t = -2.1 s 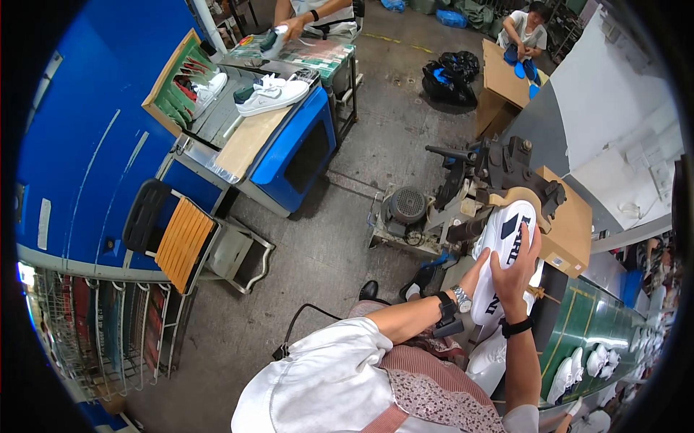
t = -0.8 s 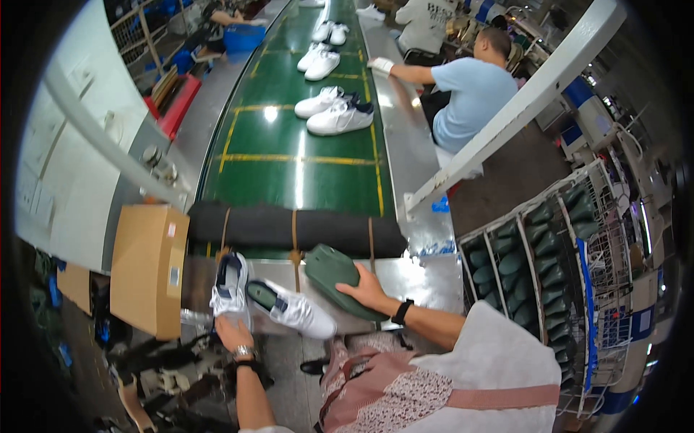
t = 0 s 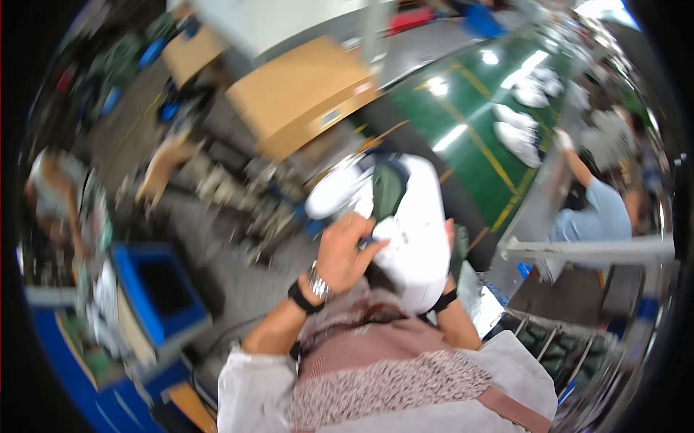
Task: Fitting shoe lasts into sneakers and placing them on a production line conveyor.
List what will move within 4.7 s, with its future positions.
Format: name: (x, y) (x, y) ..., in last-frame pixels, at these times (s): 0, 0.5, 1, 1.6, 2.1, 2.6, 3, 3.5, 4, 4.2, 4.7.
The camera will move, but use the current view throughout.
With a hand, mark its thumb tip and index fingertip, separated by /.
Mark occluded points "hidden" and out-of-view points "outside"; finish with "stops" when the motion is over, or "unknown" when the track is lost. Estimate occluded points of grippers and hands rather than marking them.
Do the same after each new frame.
white sneaker with navy lining: (338, 186) (338, 186) (338, 186) (338, 186) (338, 186) (338, 186) (338, 186) (387, 165) (479, 187) (486, 191) (486, 190)
white sneaker with navy lining: (412, 233) (253, 198) (248, 200) (235, 223) (265, 254) (262, 331) (351, 239) (369, 208) (441, 208) (439, 217) (465, 204)
green shoe last: (387, 189) hidden hidden hidden (214, 197) (214, 248) (467, 231) (483, 273) (501, 251) stops
left hand: (381, 239)/(367, 233) (236, 220)/(235, 215) (221, 221)/(238, 205) (212, 234)/(231, 208) (227, 269)/(261, 245) (247, 341)/(247, 325) (350, 248)/(335, 215) (369, 209)/(357, 184) (419, 210)/(432, 183) (432, 203)/(451, 180) (459, 185)/(474, 170)
right hand: (440, 223)/(408, 216) (232, 219)/(248, 165) (208, 227)/(211, 165) (221, 254)/(216, 196) (267, 269)/(279, 219) (220, 264)/(229, 215) (452, 261)/(495, 236) (466, 261)/(482, 249) (482, 215)/(491, 210) (497, 205)/(516, 193) (512, 227)/(520, 224)

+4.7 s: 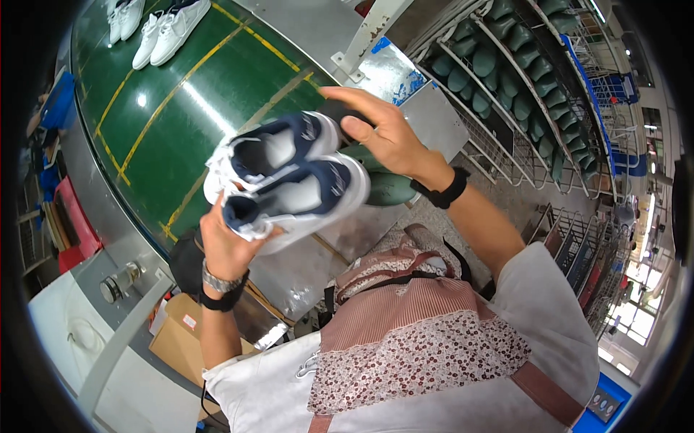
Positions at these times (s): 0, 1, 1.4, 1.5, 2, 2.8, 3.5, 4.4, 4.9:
white sneaker with navy lining: (271, 152) (188, 74) stops
white sneaker with navy lining: (300, 200) (203, 61) stops
green shoe last: (387, 189) (377, 202) (500, 166) (516, 163) hidden hidden hidden hidden hidden
green shoe last: (365, 159) (361, 170) (456, 202) (470, 198) (486, 147) hidden hidden hidden hidden
white sneaker with navy lining: (412, 423) (412, 423) (412, 423) (412, 423) (412, 423) (412, 423) (410, 423) (438, 394) (431, 382)
white sneaker with navy lining: hidden hidden hidden hidden hidden outside outside (407, 397) (342, 258)
green shoe last: hidden hidden hidden hidden hidden hidden (428, 418) (441, 405) (418, 399)
green shoe last: hidden hidden hidden hidden hidden hidden (407, 432) (402, 406) (308, 260)
left hand: (278, 227)/(247, 194) (345, 205)/(342, 205) (452, 202)/(434, 164) (476, 192)/(461, 156) (491, 140)/(494, 127) (435, 341)/(435, 343) (410, 424)/(414, 421) (440, 396)/(439, 399) (425, 392)/(419, 396)
right hand: (342, 135)/(335, 104) (366, 186)/(375, 171) (462, 181)/(451, 183) (480, 178)/(468, 183) (498, 131)/(496, 136) (443, 191)/(433, 177) (390, 413)/(380, 416) (393, 400)/(386, 403) (344, 252)/(322, 242)

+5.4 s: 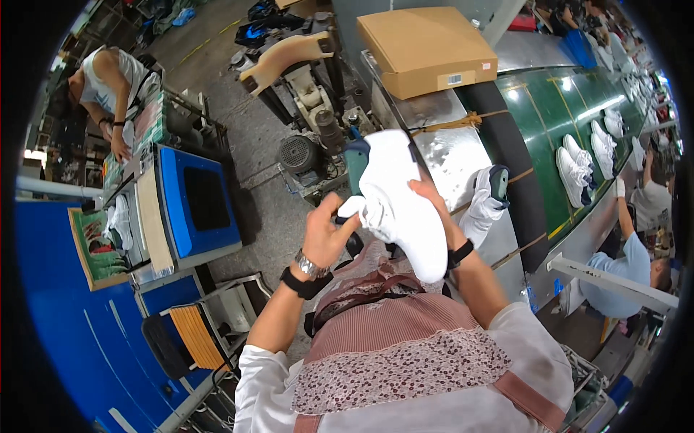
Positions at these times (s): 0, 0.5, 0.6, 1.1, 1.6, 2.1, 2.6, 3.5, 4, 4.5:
white sneaker with navy lining: (401, 206) (360, 134) (358, 128) (350, 144) (352, 144) (324, 253) (381, 169) (461, 140) stops
white sneaker with navy lining: (484, 208) (484, 208) (484, 208) (484, 208) (484, 208) (484, 208) (484, 208) (487, 220) (372, 141) (361, 140)
green shoe last: (357, 168) hidden hidden hidden hidden (326, 137) (445, 183) (485, 263) stops
green shoe last: (499, 183) (499, 183) (499, 183) (499, 183) (499, 183) (499, 183) (499, 183) (483, 174) hidden hidden
left hand: (355, 214)/(348, 206) (342, 150)/(340, 135) (345, 146)/(346, 131) (328, 152)/(370, 140) (337, 151)/(367, 136) (299, 267)/(302, 242) (384, 180)/(354, 157) (481, 208)/(476, 198) (339, 137)/(373, 126) (335, 142)/(364, 131)
right hand: (409, 182)/(394, 165) (341, 125)/(361, 67) (336, 122)/(346, 65) (338, 143)/(345, 87) (340, 149)/(354, 91) (353, 124)/(323, 141) (484, 191)/(452, 178) (516, 217)/(519, 205) (350, 126)/(383, 77) (323, 141)/(335, 79)

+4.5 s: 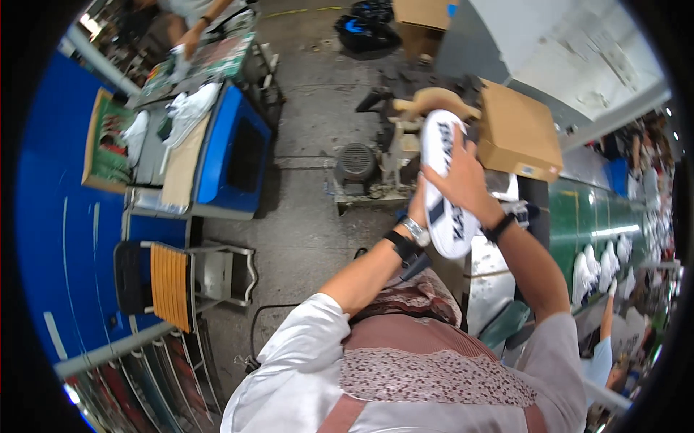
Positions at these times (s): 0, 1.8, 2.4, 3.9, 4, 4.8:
white sneaker with navy lining: (510, 213) (510, 213) (531, 251) (589, 286) (587, 290) (575, 311)
white sneaker with navy lining: (447, 184) (506, 275) (527, 284) (576, 300) (574, 302) (562, 313)
green shoe last: (503, 325) (503, 325) (503, 325) (503, 325) (503, 325) (479, 335)
green shoe last: hidden (547, 303) (529, 348) (508, 346) (504, 347) (456, 354)
left hand: (423, 174)/(446, 176) (476, 263)/(475, 231) (501, 262)/(511, 244) (568, 289)/(587, 281) (566, 290)/(583, 282) (479, 333)/(477, 328)
right hand: (425, 171)/(457, 124) (524, 317)/(559, 320) (535, 327)/(544, 325) (498, 340)/(508, 351) (495, 340)/(506, 350) (470, 354)/(455, 352)

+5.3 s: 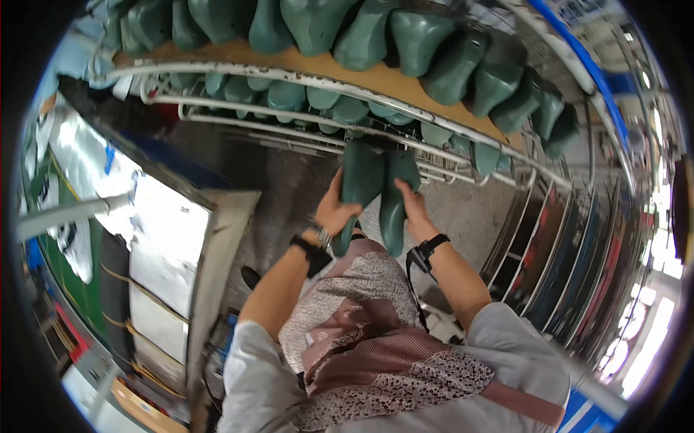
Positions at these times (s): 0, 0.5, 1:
green shoe last: (358, 189) (375, 142) hidden
green shoe last: (398, 198) (410, 144) hidden
left hand: (357, 202)/(339, 167) (375, 200)/(367, 175) (352, 376)/(350, 376)
right hand: (397, 179)/(398, 186) (417, 133)/(423, 138) (338, 235)/(331, 218)

